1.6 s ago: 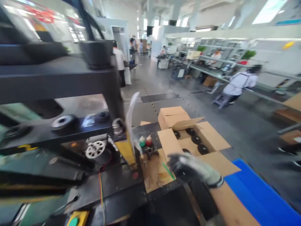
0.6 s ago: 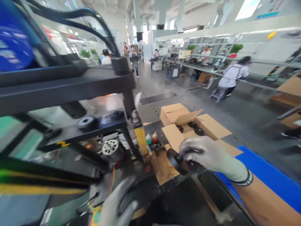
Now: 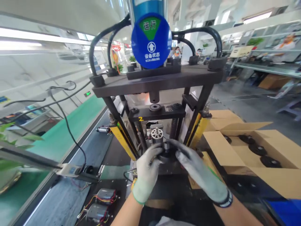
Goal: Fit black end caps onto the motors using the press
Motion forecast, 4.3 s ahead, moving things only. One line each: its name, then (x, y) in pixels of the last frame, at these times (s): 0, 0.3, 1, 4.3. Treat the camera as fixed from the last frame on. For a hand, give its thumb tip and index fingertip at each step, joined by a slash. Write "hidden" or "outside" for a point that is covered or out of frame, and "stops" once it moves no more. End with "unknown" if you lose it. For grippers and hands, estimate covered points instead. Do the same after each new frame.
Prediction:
black round end cap: (167, 153) (158, 128) (157, 130) (164, 128)
left hand: (158, 156)/(163, 148) (155, 131)/(155, 123) (157, 130)/(153, 125) (163, 129)/(159, 127)
right hand: (174, 147)/(168, 138) (163, 126)/(159, 122) (163, 123)/(157, 123) (161, 131)/(158, 126)

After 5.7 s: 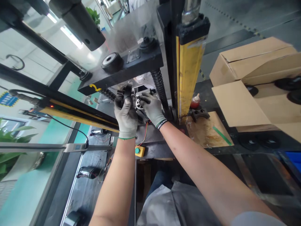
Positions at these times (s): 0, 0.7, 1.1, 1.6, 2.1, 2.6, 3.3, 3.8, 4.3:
black round end cap: (125, 97) (125, 96) (127, 92) (135, 98) (139, 97) (139, 96) (139, 97) (140, 97) (141, 101)
left hand: (129, 97)/(128, 90) (128, 98)/(127, 93) (133, 103)/(125, 93) (132, 102)/(130, 93) (127, 103)/(132, 92) (128, 103)/(132, 93) (127, 100)/(133, 95) (128, 100)/(132, 94) (144, 147)/(143, 137)
right hand: (141, 100)/(139, 97) (141, 101)/(139, 98) (136, 90)/(134, 83) (136, 92)/(138, 91) (142, 91)/(141, 91) (142, 92)/(141, 93) (143, 92)/(141, 94) (143, 98)/(139, 96) (132, 151)/(121, 146)

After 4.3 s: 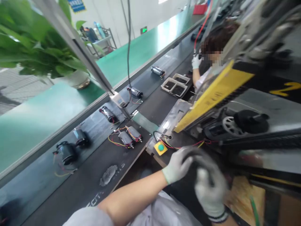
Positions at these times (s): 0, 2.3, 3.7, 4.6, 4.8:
grey motor with wires: hidden (114, 181) (192, 219) (183, 220) (181, 219)
green applicator stick: (254, 210) (254, 210) (264, 207) (242, 200) (243, 204)
left hand: (193, 160)/(195, 149) (113, 168)/(120, 167) (198, 208)/(194, 201) (189, 211)/(183, 209) (182, 224)/(179, 211)
right hand: (196, 163)/(195, 150) (180, 195)/(176, 183) (266, 211)/(260, 206) (256, 210)/(255, 214) (257, 214)/(256, 219)

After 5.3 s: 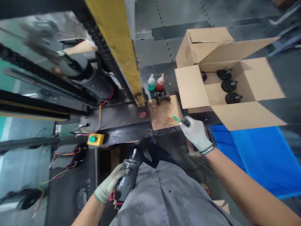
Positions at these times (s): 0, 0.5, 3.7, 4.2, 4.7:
grey motor with wires: (127, 181) (126, 182) outside outside (85, 120)
green applicator stick: (177, 119) (141, 151) hidden (179, 116) (179, 116)
left hand: (131, 169)/(136, 164) (136, 173)/(139, 164) outside (62, 219)/(53, 198) (102, 126)/(96, 114)
right hand: (180, 123)/(183, 126) (145, 152)/(149, 157) outside/(54, 214) (68, 173)/(67, 174) (104, 104)/(96, 109)

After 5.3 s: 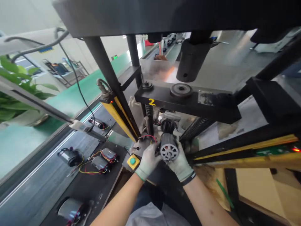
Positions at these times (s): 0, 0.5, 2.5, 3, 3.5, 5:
grey motor with wires: (168, 147) (164, 142) (167, 131) stops
black round end cap: (258, 161) (258, 161) (258, 161) (260, 158) outside (169, 120)
left hand: (162, 154)/(160, 143) (157, 149)/(157, 139) unknown
right hand: (174, 139)/(167, 140) (172, 137)/(165, 137) outside (273, 157)/(270, 156) unknown

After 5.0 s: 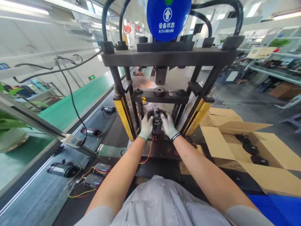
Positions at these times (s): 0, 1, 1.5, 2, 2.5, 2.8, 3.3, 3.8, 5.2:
left hand: (153, 115)/(153, 111) (153, 112)/(155, 111) (152, 112)/(156, 111) (153, 112)/(156, 111) (152, 112)/(156, 111) (152, 112)/(156, 110) (152, 113)/(155, 110) (144, 149)/(146, 139) (99, 200)/(97, 204)
right hand: (161, 113)/(158, 110) (162, 112)/(159, 111) (162, 112)/(159, 111) (162, 113)/(159, 111) (161, 113)/(159, 111) (161, 114)/(159, 111) (161, 115)/(159, 113) (163, 149)/(160, 140) unknown

